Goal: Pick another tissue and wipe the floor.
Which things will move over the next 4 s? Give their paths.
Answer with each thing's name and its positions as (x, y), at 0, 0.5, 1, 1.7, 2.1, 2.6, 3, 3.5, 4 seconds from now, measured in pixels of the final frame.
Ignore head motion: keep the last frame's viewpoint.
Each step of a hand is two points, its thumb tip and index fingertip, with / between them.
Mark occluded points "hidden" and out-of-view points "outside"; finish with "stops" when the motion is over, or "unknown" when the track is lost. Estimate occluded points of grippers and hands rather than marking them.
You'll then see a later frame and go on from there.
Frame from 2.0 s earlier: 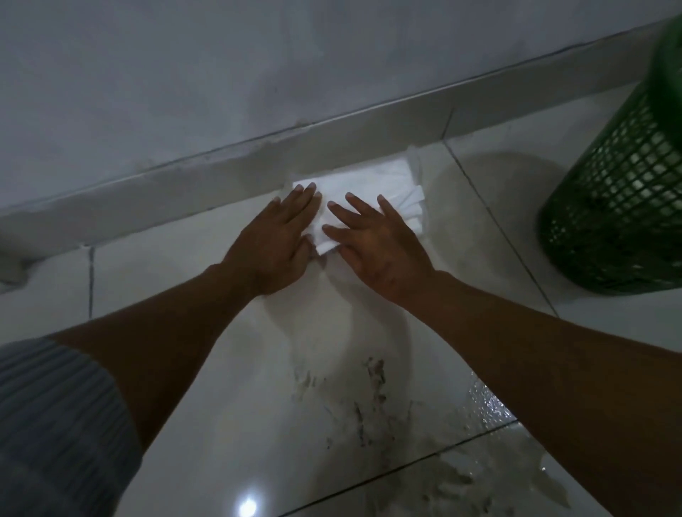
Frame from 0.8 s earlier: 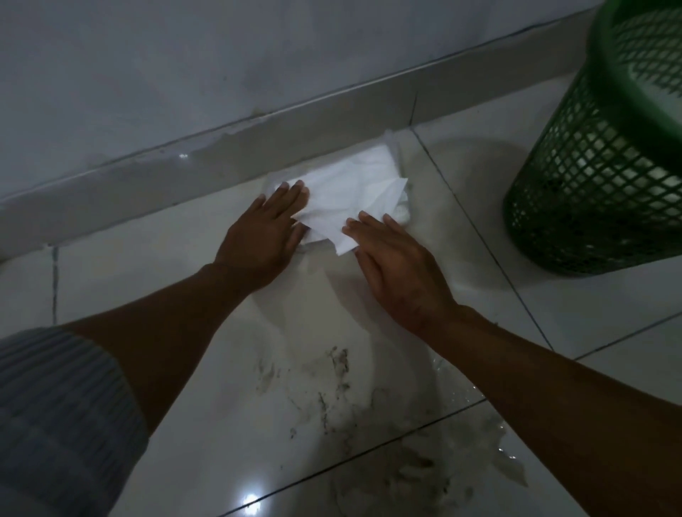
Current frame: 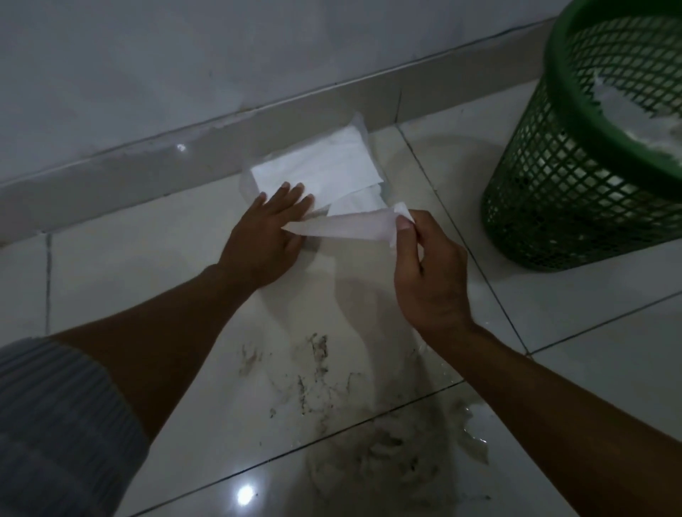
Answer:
white tissue sheet: (357, 225) (331, 249) (326, 352) (333, 427) (335, 424) (332, 423) (343, 441) stops
left hand: (298, 231)/(306, 198) (312, 280)/(303, 245) (277, 461)/(283, 444) (309, 459)/(300, 404) (307, 455)/(301, 404) (307, 440)/(303, 399) (299, 317)/(296, 292) (280, 217)/(257, 171) (287, 216)/(269, 174)
right hand: (405, 220)/(390, 218) (367, 249)/(352, 253) (359, 446)/(346, 425) (326, 460)/(323, 403) (328, 455)/(332, 395) (327, 451)/(327, 394) (332, 320)/(328, 292) (298, 219)/(288, 190) (306, 205)/(301, 197)

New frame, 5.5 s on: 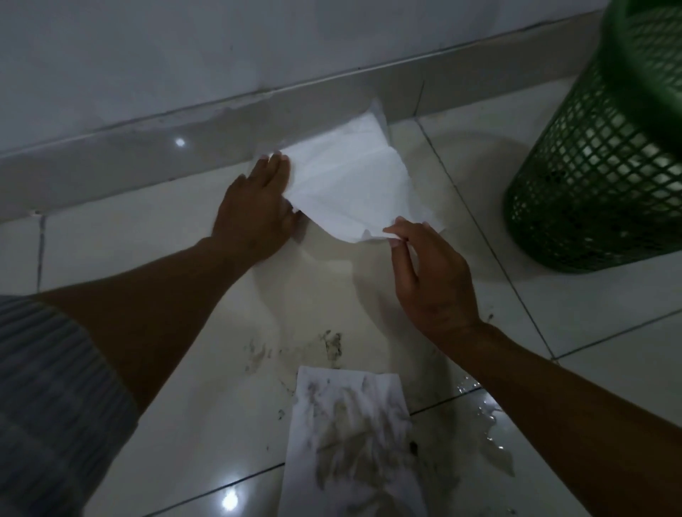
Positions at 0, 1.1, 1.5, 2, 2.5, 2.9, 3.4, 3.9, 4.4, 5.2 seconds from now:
white tissue sheet: (350, 446) (350, 446) (350, 446) (316, 433) (315, 442) (317, 440) (339, 436) (340, 433) hidden hidden
white tissue sheet: (357, 192) (492, 292) (502, 412) (500, 425) (480, 414) (482, 419) (447, 419) (423, 446) (374, 434) (334, 401)
left hand: (294, 208)/(283, 157) (401, 291)/(383, 244) (438, 408)/(417, 350) (432, 437)/(414, 376) (411, 429)/(396, 372) (419, 430)/(400, 369) (336, 465)/(321, 404) (325, 465)/(310, 404) (285, 476)/(271, 415) (253, 433)/(238, 380)
right hand: (400, 241)/(393, 231) (500, 349)/(481, 331) outside/(483, 491) (452, 443)/(444, 375) (434, 437)/(443, 363) (435, 435)/(442, 361) (406, 438)/(429, 364) (393, 477)/(403, 412) (377, 454)/(374, 401) (330, 443)/(319, 391)

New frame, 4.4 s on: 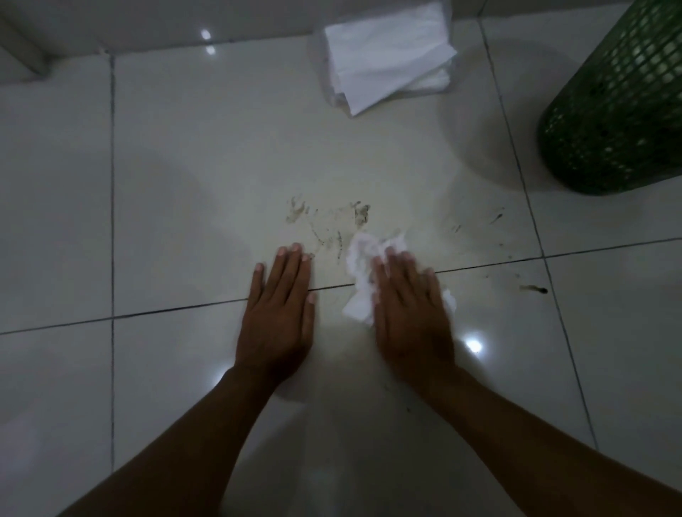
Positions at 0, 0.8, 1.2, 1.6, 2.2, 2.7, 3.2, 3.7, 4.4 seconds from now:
white tissue sheet: (384, 277) (358, 247) (341, 204) (334, 236) (346, 202) (328, 195) (297, 217) (264, 242) (283, 317)
left hand: (310, 296)/(303, 255) (288, 262)/(279, 223) (278, 255)/(267, 217) (277, 253)/(267, 216) (275, 251)/(267, 215) (274, 251)/(267, 216) (273, 251)/(264, 215) (246, 287)/(229, 250) (239, 310)/(225, 274)
right hand: (381, 296)/(386, 261) (347, 281)/(344, 244) (323, 232)/(329, 195) (344, 269)/(348, 231) (325, 216)/(331, 176) (323, 206)/(329, 172) (302, 220)/(306, 184) (270, 238)/(266, 202) (290, 315)/(281, 280)

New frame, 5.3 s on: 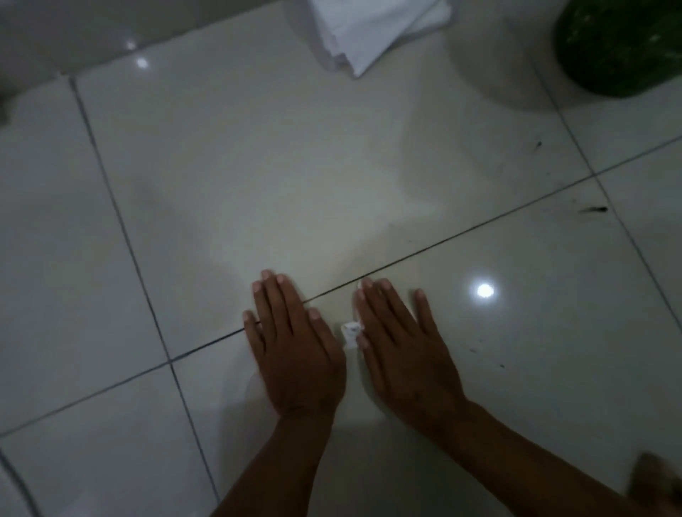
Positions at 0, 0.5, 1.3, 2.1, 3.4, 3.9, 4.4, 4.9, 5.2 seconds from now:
white tissue sheet: (358, 334) (415, 349) (408, 338) (439, 285) (420, 249) (409, 249) (390, 253) (458, 293) (514, 269)
left hand: (308, 314)/(277, 281) (360, 313)/(348, 267) (385, 313)/(379, 265) (368, 257)/(355, 211) (352, 255)/(341, 212) (351, 256)/(341, 215) (348, 259)/(341, 217) (417, 267)/(420, 222) (462, 258)/(464, 213)
right hand: (366, 335)/(365, 290) (422, 358)/(436, 317) (419, 343)/(432, 301) (450, 311)/(458, 280) (405, 270)/(415, 238) (393, 269)/(401, 239) (383, 281)/(378, 247) (457, 321)/(457, 283) (494, 286)/(514, 253)

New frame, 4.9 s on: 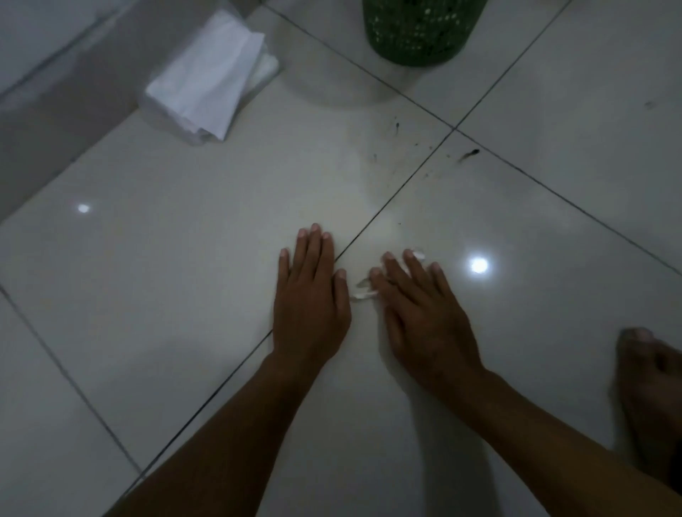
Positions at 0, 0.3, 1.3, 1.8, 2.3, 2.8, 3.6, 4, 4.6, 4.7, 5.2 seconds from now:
white tissue sheet: (386, 277) (423, 234) (450, 208) (439, 177) (441, 163) (443, 173) (447, 162) (418, 175) (412, 141) (395, 130) (375, 134)
left hand: (338, 271)/(324, 231) (374, 245)/(359, 207) (412, 193)/(382, 160) (411, 195)/(381, 164) (410, 195)/(382, 161) (409, 192)/(382, 164) (401, 216)/(371, 189) (391, 218)/(363, 189) (362, 213)/(325, 189) stops
right hand: (396, 302)/(382, 268) (412, 256)/(418, 220) (457, 234)/(451, 196) (443, 209)/(436, 175) (448, 196)/(434, 160) (462, 171)/(440, 157) (467, 199)/(442, 172) (449, 202)/(424, 182) (426, 174)/(409, 140) (395, 167)/(379, 135) (381, 169)/(361, 138)

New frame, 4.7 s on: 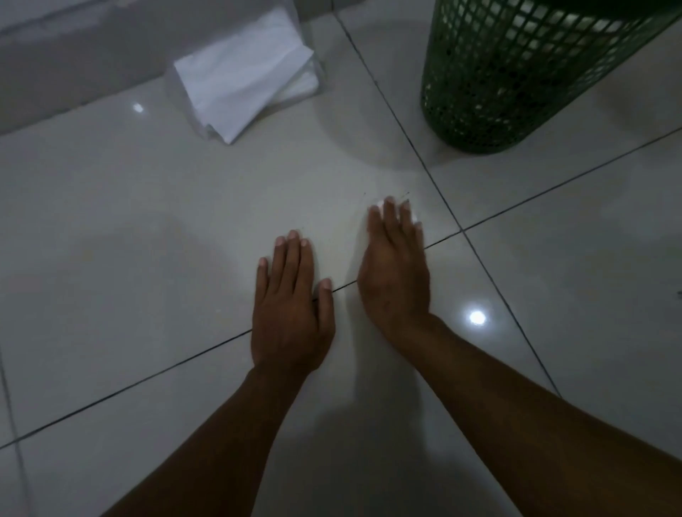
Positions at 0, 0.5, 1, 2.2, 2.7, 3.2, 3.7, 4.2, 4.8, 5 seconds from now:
white tissue sheet: (396, 210) (375, 205) (351, 210) (292, 223) (326, 264) (363, 274) (356, 253) (393, 255) (387, 226) (379, 266)
left hand: (324, 281)/(302, 240) (321, 282)/(302, 242) (289, 258)/(269, 220) (233, 315)/(216, 276) (263, 321)/(247, 280) (308, 309)/(295, 267) (316, 285)/(301, 247) (358, 283)/(345, 243) (323, 279)/(316, 238) (346, 281)/(339, 245)
right hand: (380, 247)/(380, 207) (366, 242)/(361, 202) (354, 246)/(338, 213) (296, 259)/(276, 223) (331, 303)/(313, 270) (370, 315)/(353, 279) (361, 293)/(343, 260) (395, 294)/(378, 261) (389, 264)/(374, 230) (372, 305)/(358, 275)

